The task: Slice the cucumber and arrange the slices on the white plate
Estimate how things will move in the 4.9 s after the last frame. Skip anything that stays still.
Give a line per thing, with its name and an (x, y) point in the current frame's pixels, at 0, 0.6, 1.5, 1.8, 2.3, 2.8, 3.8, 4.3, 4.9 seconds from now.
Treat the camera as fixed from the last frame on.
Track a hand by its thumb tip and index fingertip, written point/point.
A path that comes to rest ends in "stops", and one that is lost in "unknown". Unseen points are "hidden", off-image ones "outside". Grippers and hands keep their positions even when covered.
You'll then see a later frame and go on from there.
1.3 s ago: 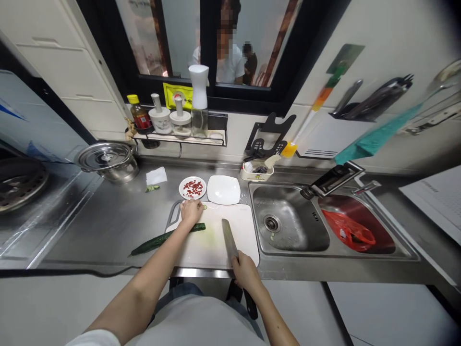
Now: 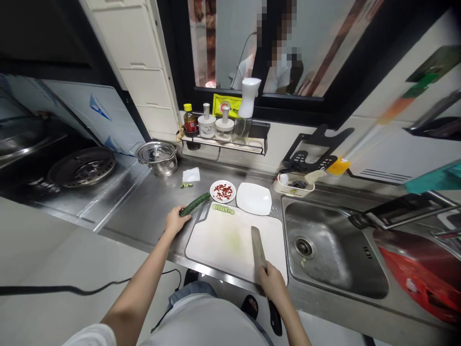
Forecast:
kitchen knife: (259, 252) (258, 253) (262, 254) (259, 251) (263, 253) (247, 249) (232, 246) (229, 243) (228, 241)
round cucumber slice: (233, 211) (233, 211) (233, 211) (233, 211) (233, 213) (220, 227) (214, 228) stops
left hand: (190, 215)/(187, 208) (189, 213)/(185, 207) (192, 211)/(185, 202) (226, 215)/(227, 210) (232, 213)/(232, 213) (219, 227)/(219, 226) (210, 225)/(210, 222) stops
right hand: (262, 264)/(256, 267) (262, 266)/(257, 269) (265, 267)/(261, 269) (267, 268)/(262, 270) (269, 270)/(265, 271) (256, 263)/(255, 266) (241, 258)/(242, 260) (238, 255)/(239, 256) (240, 252)/(237, 252)

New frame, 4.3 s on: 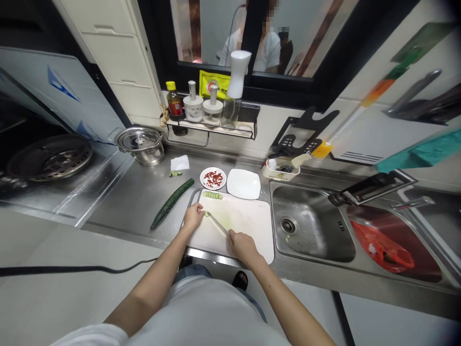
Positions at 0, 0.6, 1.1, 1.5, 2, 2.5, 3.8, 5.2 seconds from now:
kitchen knife: (221, 227) (221, 225) (220, 224) (220, 223) (221, 223) (223, 226) (242, 231) (237, 229)
round cucumber slice: (207, 213) (207, 213) (207, 214) (206, 214) (207, 215) (207, 214) (206, 204) (205, 204)
round cucumber slice: (220, 197) (220, 197) (220, 197) (220, 197) (220, 197) (220, 197) (220, 197) (211, 218)
left hand: (203, 212)/(202, 209) (204, 212)/(202, 209) (204, 212)/(202, 209) (203, 212)/(202, 209) (204, 212)/(202, 209) (204, 212)/(204, 209) (205, 203)/(206, 202) (208, 218)/(209, 216)
right hand: (230, 237)/(231, 237) (232, 234)/(230, 234) (234, 235)/(229, 234) (233, 231)/(231, 232) (234, 233)/(231, 233) (237, 236)/(233, 237) (249, 241)/(247, 245) (246, 241)/(245, 244)

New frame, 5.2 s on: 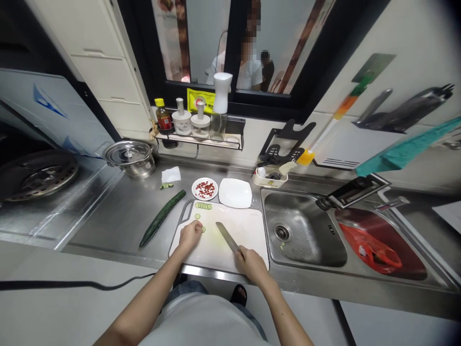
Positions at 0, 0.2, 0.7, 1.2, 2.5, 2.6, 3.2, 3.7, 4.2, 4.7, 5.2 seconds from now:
kitchen knife: (229, 239) (223, 243) (218, 244) (217, 244) (216, 242) (215, 242) (214, 240) (215, 238) (218, 242) (224, 249) (226, 247)
round cucumber slice: (203, 230) (203, 229) (202, 230) (202, 229) (202, 229) (201, 230) (201, 229) (202, 229) (202, 228) (202, 229) (196, 218)
left hand: (200, 229)/(201, 227) (198, 229)/(200, 227) (197, 228)/(198, 225) (197, 228)/(198, 226) (197, 228)/(197, 226) (197, 228)/(198, 225) (197, 228)/(197, 226) (197, 228)/(197, 225) (199, 229)/(199, 224) (200, 230)/(201, 229) (195, 218)/(194, 218)
right hand: (238, 252)/(238, 255) (234, 254)/(234, 258) (229, 255)/(230, 257) (227, 255)/(228, 257) (227, 253)/(225, 254) (227, 253)/(225, 253) (229, 254)/(226, 253) (230, 247)/(227, 248) (235, 255)/(231, 255) (236, 260)/(235, 264) (238, 259)/(238, 263)

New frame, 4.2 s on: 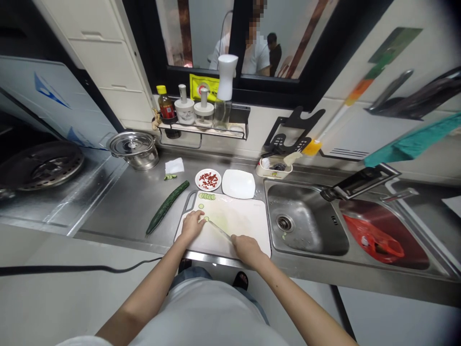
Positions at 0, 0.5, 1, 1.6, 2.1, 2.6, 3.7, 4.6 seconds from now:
kitchen knife: (222, 231) (228, 237) (230, 236) (231, 235) (231, 235) (231, 235) (240, 234) (233, 233)
round cucumber slice: (206, 218) (206, 219) (200, 208) stops
round cucumber slice: (213, 197) (213, 197) (213, 197) (213, 197) (213, 197) (213, 197) (214, 196) (217, 217)
left hand: (204, 218)/(204, 214) (205, 219)/(205, 219) (200, 208)/(198, 208) (199, 206)/(199, 206) (201, 208)/(201, 206) (194, 206)/(197, 204) (213, 197)/(214, 195) (213, 212)/(215, 212)
right hand: (238, 243)/(234, 244) (240, 248)/(239, 251) (242, 247)/(241, 251) (242, 246)/(241, 249) (242, 246)/(241, 249) (242, 246)/(242, 249) (250, 246)/(249, 249) (243, 245)/(243, 248)

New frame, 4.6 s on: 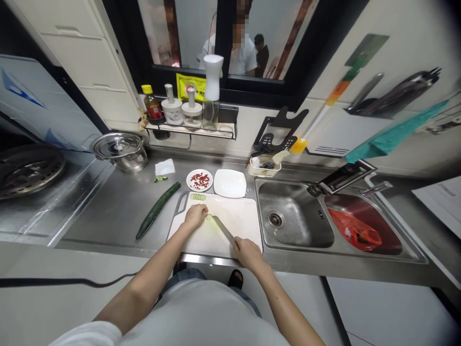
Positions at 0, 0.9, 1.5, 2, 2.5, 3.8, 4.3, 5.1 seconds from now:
round cucumber slice: (209, 217) (209, 217) (209, 216) (209, 217) (209, 216) (208, 219) (192, 208) (192, 210)
left hand: (205, 212)/(207, 212) (205, 213)/(206, 212) (205, 213)/(206, 212) (205, 213)/(206, 212) (205, 213)/(206, 212) (206, 217)/(205, 218) (192, 209)/(189, 212) (190, 208)/(190, 208)
right hand: (235, 243)/(235, 246) (231, 247)/(226, 245) (229, 246)/(225, 244) (231, 242)/(227, 240) (234, 239)/(230, 238) (241, 250)/(239, 253) stops

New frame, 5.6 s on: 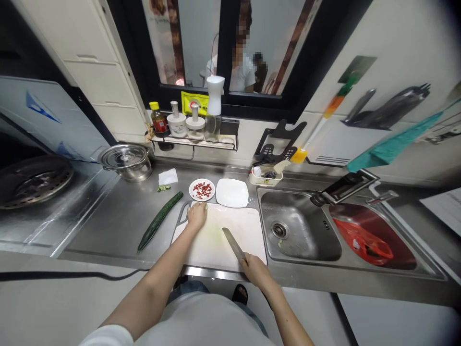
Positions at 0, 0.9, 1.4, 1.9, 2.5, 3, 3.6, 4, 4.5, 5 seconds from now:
kitchen knife: (235, 247) (234, 246) (234, 245) (228, 243) (222, 245) (222, 245) (221, 243) (221, 242) stops
round cucumber slice: (206, 208) (206, 208) (213, 228) stops
left hand: (205, 209)/(206, 205) (206, 209)/(206, 209) (211, 228)/(212, 226) (206, 228)/(208, 226) stops

